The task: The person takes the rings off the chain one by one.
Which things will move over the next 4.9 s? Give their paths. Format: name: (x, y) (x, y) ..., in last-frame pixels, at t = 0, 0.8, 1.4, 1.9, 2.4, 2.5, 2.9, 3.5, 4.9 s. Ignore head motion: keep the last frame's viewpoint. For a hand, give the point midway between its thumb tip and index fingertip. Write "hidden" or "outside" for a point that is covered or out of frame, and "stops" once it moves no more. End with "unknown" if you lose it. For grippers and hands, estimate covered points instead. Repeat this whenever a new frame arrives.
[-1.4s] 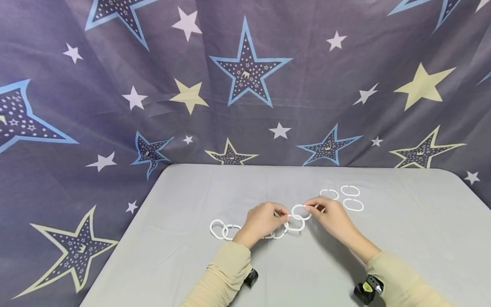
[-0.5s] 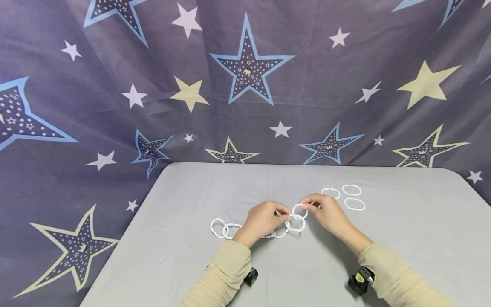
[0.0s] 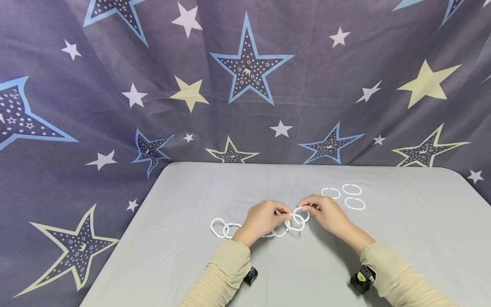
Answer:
white plastic ring: (302, 215) (298, 221) (303, 215) (309, 197) stops
left hand: (287, 215) (288, 215) (287, 215) (288, 213) (287, 211) (286, 211) (286, 211) (285, 211) (277, 216)
right hand: (295, 207) (293, 212) (298, 206) (308, 191) (308, 186) (308, 186) (308, 185) (297, 204) (291, 209)

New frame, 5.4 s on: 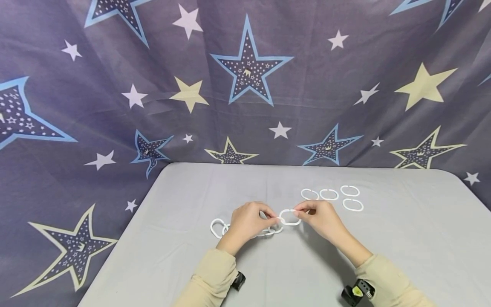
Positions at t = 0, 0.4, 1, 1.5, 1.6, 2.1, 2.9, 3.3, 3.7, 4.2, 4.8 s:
white plastic ring: (290, 217) (288, 217) (284, 222) (282, 226) (282, 227) (282, 228) (283, 229) (283, 229) (283, 228) (291, 210) (289, 194)
left hand: (273, 218) (269, 217) (264, 214) stops
right hand: (289, 211) (287, 212) (284, 215) (282, 218) (281, 219) (282, 220) (282, 222) (281, 222) (281, 221) (290, 203) (289, 189)

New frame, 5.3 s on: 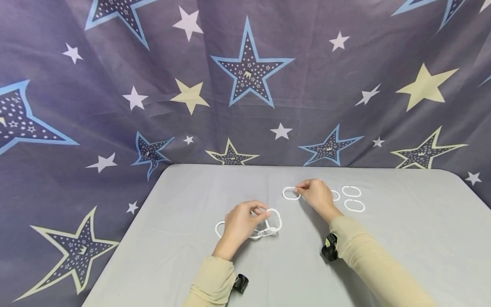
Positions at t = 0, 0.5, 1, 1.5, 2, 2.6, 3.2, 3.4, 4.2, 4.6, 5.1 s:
white plastic ring: (267, 231) (267, 231) (267, 231) (267, 231) (267, 231) (270, 228) (271, 226) (270, 224) stops
left hand: (265, 210) (265, 211) (264, 211) (266, 212) (266, 212) (262, 225) (262, 231) (261, 228) (260, 219) (259, 215) (260, 215)
right hand: (290, 189) (293, 187) (289, 200) (281, 215) (280, 217) (280, 217) (280, 216) (281, 215) (281, 210) (273, 209) (270, 211)

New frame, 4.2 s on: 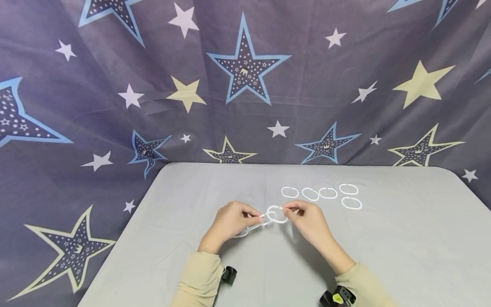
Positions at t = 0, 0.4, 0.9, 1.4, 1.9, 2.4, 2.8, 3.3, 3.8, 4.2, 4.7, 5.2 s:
white plastic ring: (278, 214) (272, 216) (269, 220) (271, 222) (272, 221) (291, 215) (312, 208) (328, 207) stops
right hand: (278, 209) (270, 207) (267, 210) (270, 212) (270, 212) (289, 207) (311, 202) (328, 201) (329, 201) (312, 202) (281, 210) (269, 212)

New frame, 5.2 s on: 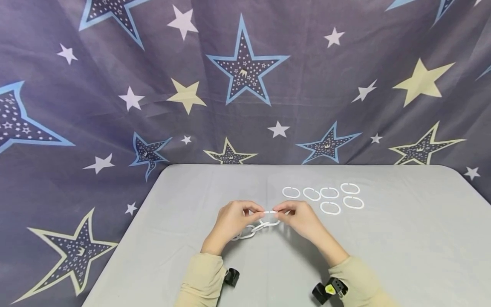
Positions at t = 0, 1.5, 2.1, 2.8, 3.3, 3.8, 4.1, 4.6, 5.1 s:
white plastic ring: (269, 218) (270, 216) (272, 215) (271, 221) (268, 224) (266, 225) (265, 227) (269, 223) (291, 210)
left hand: (259, 212) (257, 224) (253, 216) (251, 211) (250, 211) stops
right hand: (270, 212) (269, 211) (271, 209) (269, 213) (267, 217) (264, 219) (263, 220) (269, 217) (291, 204)

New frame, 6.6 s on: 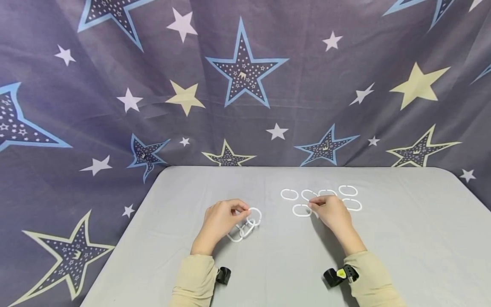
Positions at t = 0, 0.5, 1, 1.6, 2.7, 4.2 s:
left hand: (245, 211) (243, 210) (241, 209) (240, 206) (239, 220) (238, 212)
right hand: (304, 203) (290, 206) (271, 213) (252, 216) (250, 214) (252, 204)

